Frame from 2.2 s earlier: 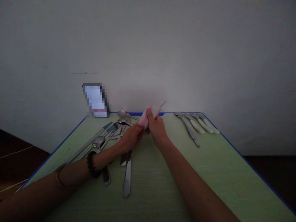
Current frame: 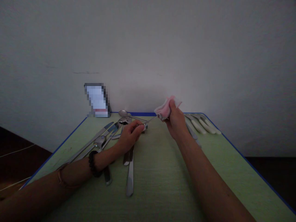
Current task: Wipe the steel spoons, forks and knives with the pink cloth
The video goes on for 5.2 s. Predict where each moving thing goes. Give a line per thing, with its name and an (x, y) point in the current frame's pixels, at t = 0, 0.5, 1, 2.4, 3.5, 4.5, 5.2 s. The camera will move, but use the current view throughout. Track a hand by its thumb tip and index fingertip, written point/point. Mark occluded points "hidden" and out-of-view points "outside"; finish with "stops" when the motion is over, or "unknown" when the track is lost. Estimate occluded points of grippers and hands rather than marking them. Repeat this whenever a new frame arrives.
pink and white cloth: (166, 108) (169, 115) (161, 122) (153, 112) (157, 111) (165, 104) (159, 115)
long steel spoon: (154, 119) (152, 120) (144, 125) (144, 123) (145, 125) (148, 125) (150, 129)
left hand: (144, 125)/(140, 130) (143, 123)/(136, 117) (149, 125)/(149, 122) (149, 123)/(147, 130) (150, 126)/(149, 134) (150, 126)/(148, 134) (152, 130)/(150, 138)
right hand: (171, 96)/(163, 104) (165, 107)/(166, 116) (156, 113)/(158, 120) (154, 102)/(147, 106) (150, 124)/(153, 105) (168, 105)/(162, 104) (157, 116)/(157, 110)

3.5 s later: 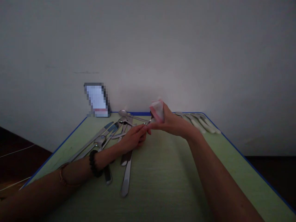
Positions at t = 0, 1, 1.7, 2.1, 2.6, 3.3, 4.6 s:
pink and white cloth: (157, 110) (165, 104) (159, 114) (160, 120) (161, 132) (163, 126) (158, 117)
long steel spoon: (145, 125) (147, 124) (150, 129) (151, 133) (152, 139) (152, 135) (149, 132)
left hand: (150, 126)/(149, 134) (149, 126)/(148, 133) (152, 130)/(150, 137) (153, 134)/(152, 141) (154, 140)/(154, 147) (154, 135)/(152, 143) (152, 133)/(154, 139)
right hand: (150, 124)/(153, 105) (167, 105)/(162, 104) (157, 115)/(157, 110) (163, 123)/(158, 121) (161, 133)/(161, 138) (161, 126)/(156, 125) (159, 112)/(158, 114)

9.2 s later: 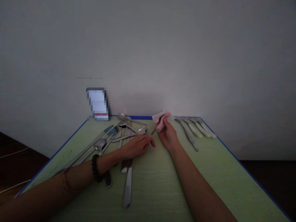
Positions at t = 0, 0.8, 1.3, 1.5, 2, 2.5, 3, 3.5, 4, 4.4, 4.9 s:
right hand: (163, 115)/(162, 115) (163, 115)/(161, 116) (163, 115)/(160, 116) (166, 114)/(164, 114) (161, 115)/(158, 119) (162, 114)/(158, 116) (162, 114)/(158, 116) (159, 116)/(155, 119) stops

